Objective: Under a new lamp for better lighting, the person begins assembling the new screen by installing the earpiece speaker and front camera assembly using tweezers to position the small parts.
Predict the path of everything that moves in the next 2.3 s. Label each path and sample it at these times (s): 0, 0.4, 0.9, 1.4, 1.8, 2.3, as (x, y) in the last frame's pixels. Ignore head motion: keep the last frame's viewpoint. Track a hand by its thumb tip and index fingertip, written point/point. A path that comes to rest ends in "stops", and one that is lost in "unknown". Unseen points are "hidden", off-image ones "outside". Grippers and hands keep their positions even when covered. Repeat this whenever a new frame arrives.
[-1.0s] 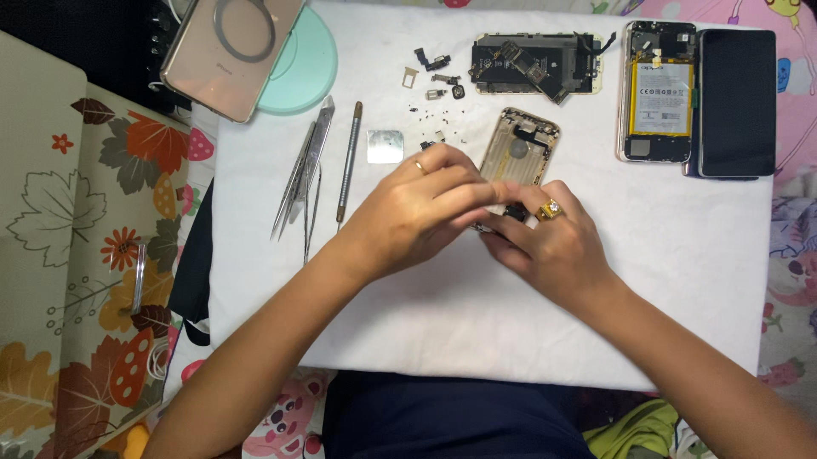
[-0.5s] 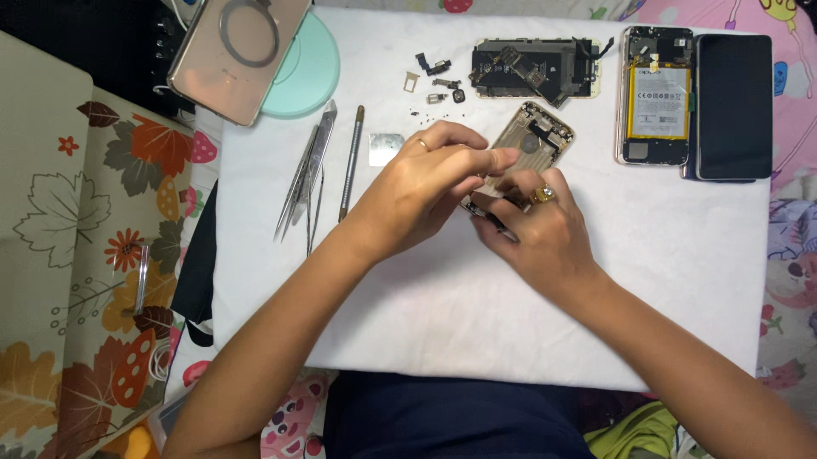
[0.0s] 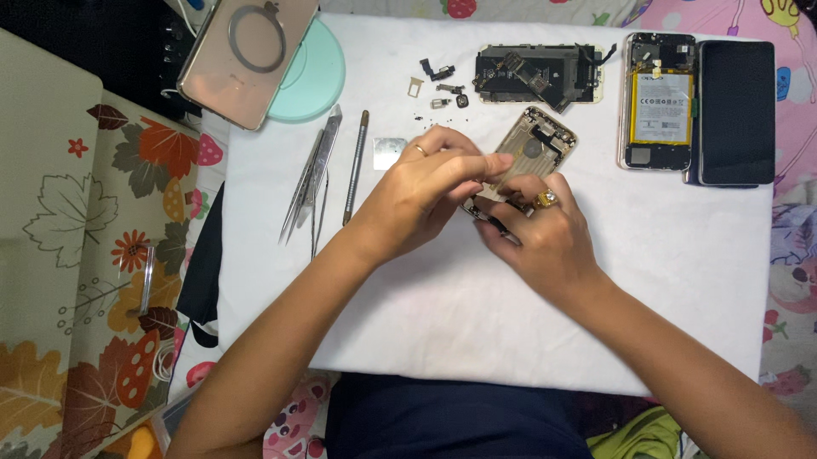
bronze precision screwdriver: hidden hidden (385, 97) (381, 96) (398, 102) (411, 104)
left hand: (483, 189)/(500, 169) (489, 193)/(500, 166) (390, 105)/(357, 64) (380, 100)/(353, 60) (400, 108)/(376, 87) (410, 112)/(388, 98)
right hand: (478, 224)/(492, 223) (482, 225)/(492, 221) (482, 225)/(485, 210) (580, 169)/(565, 198) (562, 171)/(563, 155) (555, 175)/(552, 163)

